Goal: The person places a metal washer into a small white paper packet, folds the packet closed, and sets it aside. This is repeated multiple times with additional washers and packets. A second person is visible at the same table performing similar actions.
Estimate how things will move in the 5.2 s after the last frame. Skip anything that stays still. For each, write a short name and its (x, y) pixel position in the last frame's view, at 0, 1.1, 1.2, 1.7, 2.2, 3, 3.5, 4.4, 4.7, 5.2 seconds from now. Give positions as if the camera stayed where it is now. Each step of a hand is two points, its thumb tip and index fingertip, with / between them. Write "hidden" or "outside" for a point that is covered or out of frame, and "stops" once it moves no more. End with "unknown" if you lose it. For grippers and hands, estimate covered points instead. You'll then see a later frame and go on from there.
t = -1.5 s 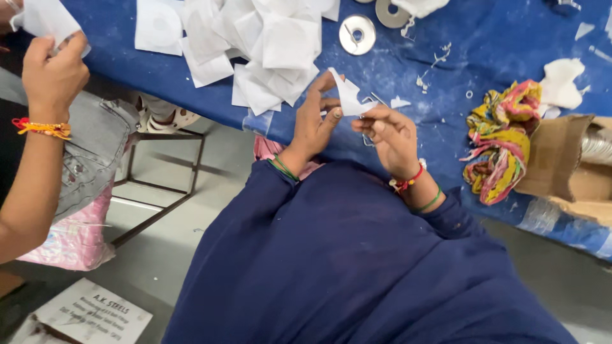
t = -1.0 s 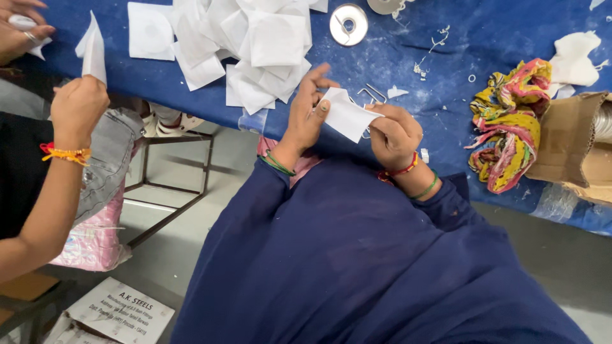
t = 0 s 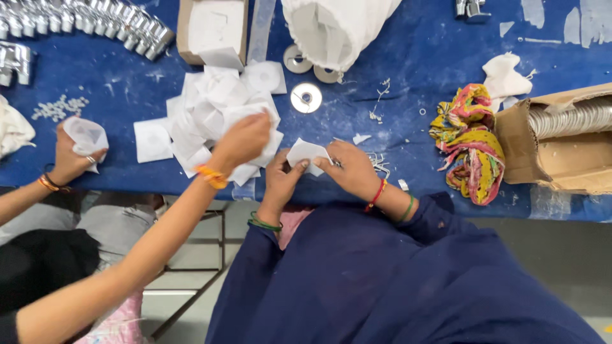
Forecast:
white paper packet: (308, 155) (307, 157) (308, 153) (308, 151) (301, 137) (288, 129) (287, 137) (295, 146) (293, 147) (289, 145)
metal washer: (328, 72) (328, 72) (328, 72) (328, 72) (328, 72) (327, 117) stops
small metal hex key: hidden hidden hidden hidden hidden (326, 104) (327, 101) (333, 126) stops
left hand: (308, 162)/(305, 152) (302, 157)/(295, 160) (307, 158)/(299, 159) (299, 152)/(294, 150) (291, 149)/(291, 142) (281, 146)/(281, 140) (278, 147)/(278, 142) (287, 148)/(288, 143) (288, 150)/(286, 142) (283, 149)/(283, 139)
right hand: (317, 159)/(325, 155) (326, 157)/(327, 149) (327, 150)/(328, 144) (316, 156)/(318, 143) (327, 101)/(331, 103) (339, 116)/(342, 114) (332, 108)/(335, 106) (315, 127)/(321, 123) (339, 106)/(345, 103) (340, 106)/(345, 105)

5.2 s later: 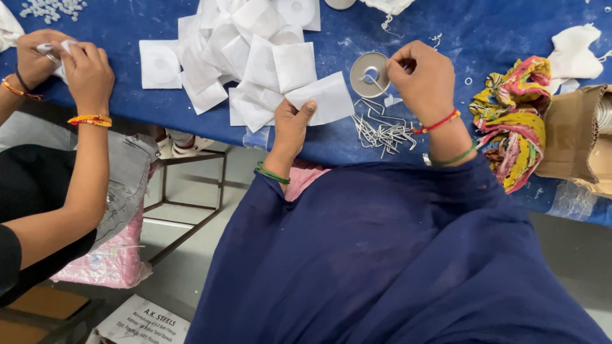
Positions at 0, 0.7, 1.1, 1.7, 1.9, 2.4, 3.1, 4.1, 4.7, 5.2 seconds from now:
white paper packet: (320, 99) (322, 101) (332, 103) (335, 99) (331, 107) (333, 96) (339, 95) (259, 51) stops
metal washer: (370, 75) (326, 100) hidden hidden hidden hidden hidden hidden hidden hidden
metal washer: (339, 2) (339, 2) (339, 2) hidden hidden hidden hidden outside (362, 56) (363, 60)
left hand: (313, 102)/(314, 91) (325, 105)/(323, 88) (324, 105)/(316, 82) (322, 105)/(325, 94) (322, 105)/(326, 99) (328, 112)/(321, 108) (335, 117)/(328, 103) (334, 112)/(332, 107) stops
right hand: (390, 63)/(395, 63) (349, 86)/(347, 82) (351, 92)/(355, 95) (375, 78)/(365, 76) (359, 105)/(347, 102) (350, 108)/(347, 104) (360, 105)/(345, 92) (298, 3)/outside (362, 56)/(368, 56) outside

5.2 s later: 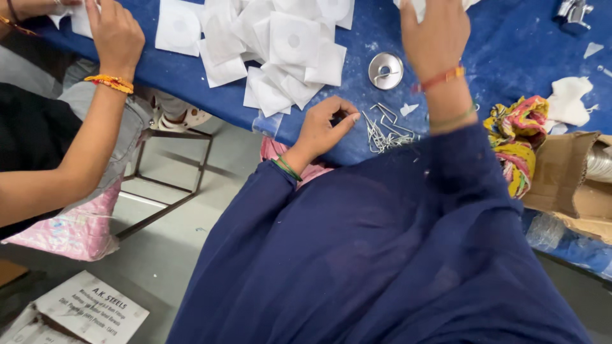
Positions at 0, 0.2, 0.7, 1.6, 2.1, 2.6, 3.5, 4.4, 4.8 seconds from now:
white paper packet: hidden (375, 68) (366, 102) (371, 130) (367, 123) (367, 113) (359, 102) (351, 101) (396, 88)
metal washer: (385, 71) (385, 71) (385, 71) (385, 71) (385, 71) (385, 71) (390, 80) (354, 104) hidden
left hand: (356, 116)/(354, 112) (352, 115)/(353, 97) (358, 125)/(355, 117) (359, 136)/(356, 118) (366, 147)/(366, 113) (343, 105)/(342, 113) (350, 103)/(350, 99) (349, 101)/(349, 88) (363, 122)/(357, 86)
right hand: (405, 0)/outside (401, 84)/(393, 75) (376, 113)/(381, 93) (380, 122)/(387, 113) (381, 131)/(383, 124) (387, 112)/(387, 113) (405, 71)/(411, 74) (378, 94)/(388, 81) (399, 88)/(390, 91)

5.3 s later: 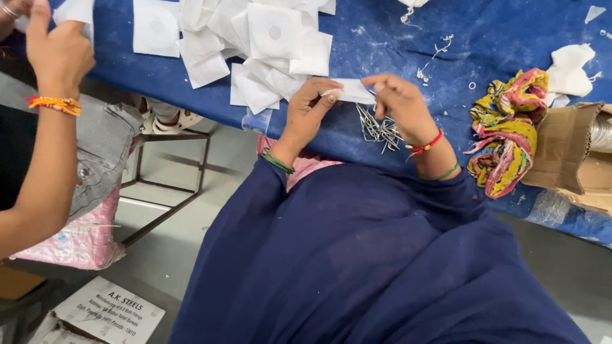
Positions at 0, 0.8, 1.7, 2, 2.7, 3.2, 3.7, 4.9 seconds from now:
white paper packet: (352, 91) (344, 91) (354, 88) (352, 86) (360, 99) (279, 46) stops
left hand: (334, 95)/(339, 94) (334, 106)/(330, 99) (337, 110)/(343, 97) (335, 102)/(344, 98) (344, 103)/(345, 95) (259, 66)/(224, 49) (344, 105)/(346, 96) (337, 109)/(335, 82)
right hand: (376, 86)/(364, 84) (356, 101)/(355, 99) (373, 101)/(357, 86) (368, 103)/(348, 87) (377, 94)/(378, 89) (391, 78)/(392, 72) outside (377, 126)/(371, 120)

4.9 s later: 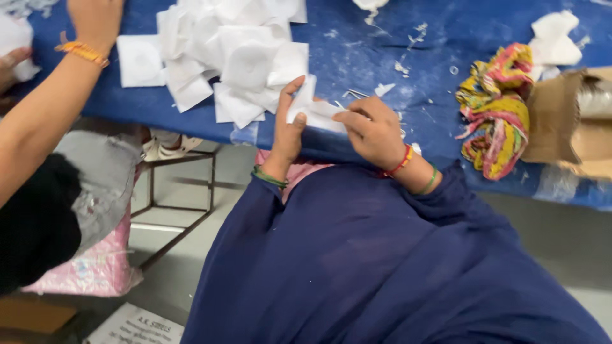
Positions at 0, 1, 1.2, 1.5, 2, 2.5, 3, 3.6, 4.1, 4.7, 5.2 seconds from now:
white paper packet: (314, 108) (330, 101) (326, 114) (329, 110) (329, 107) (327, 107) (331, 108) (332, 110) (333, 112) (337, 108) (322, 95)
stack of metal washers: hidden hidden hidden hidden (540, 91) (538, 110) (537, 136) (537, 143) (538, 130) (495, 99) (369, 34)
left hand: (307, 108)/(302, 83) (322, 111)/(321, 108) (324, 113)/(320, 108) (325, 113)/(321, 107) (324, 110)/(320, 104) (321, 110)/(318, 104) (323, 109)/(321, 105) (325, 112)/(322, 109) (327, 113)/(324, 108) (328, 110)/(327, 104) (317, 100)/(316, 96)

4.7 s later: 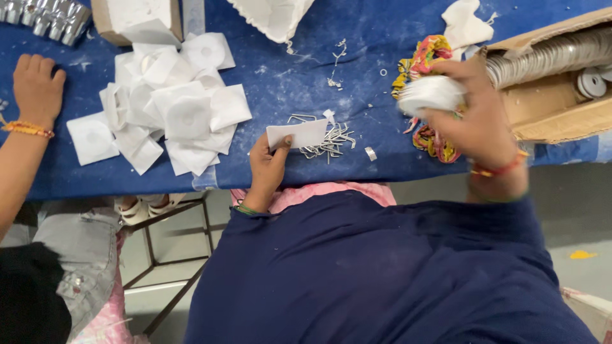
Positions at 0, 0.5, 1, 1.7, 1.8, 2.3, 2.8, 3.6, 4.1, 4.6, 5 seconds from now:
white paper packet: (297, 134) (280, 125) (284, 122) (286, 123) (286, 123) (288, 122) (313, 140) (285, 134) (279, 129) (265, 130) (270, 133)
stack of metal washers: (431, 97) (308, 63) (304, 90) (316, 71) (318, 72) (336, 74) (340, 74) (311, 59) (287, 85) stops
left hand: (288, 137)/(287, 132) (276, 132)/(276, 127) (274, 135)/(274, 123) (278, 137)/(277, 122) (277, 137)/(276, 121) (279, 135)/(277, 121) (297, 147)/(294, 138) (272, 142)/(269, 139) (268, 137)/(265, 134) (265, 142)/(260, 138) (266, 142)/(260, 141)
right hand: (433, 110)/(444, 70) (318, 71)/(294, 42) (300, 106)/(282, 70) (310, 94)/(303, 46) (310, 94)/(309, 40) (331, 95)/(327, 50) (330, 93)/(330, 52) (310, 76)/(316, 22) (358, 65)/(354, 42) (328, 142)/(329, 124) (328, 136)/(328, 132)

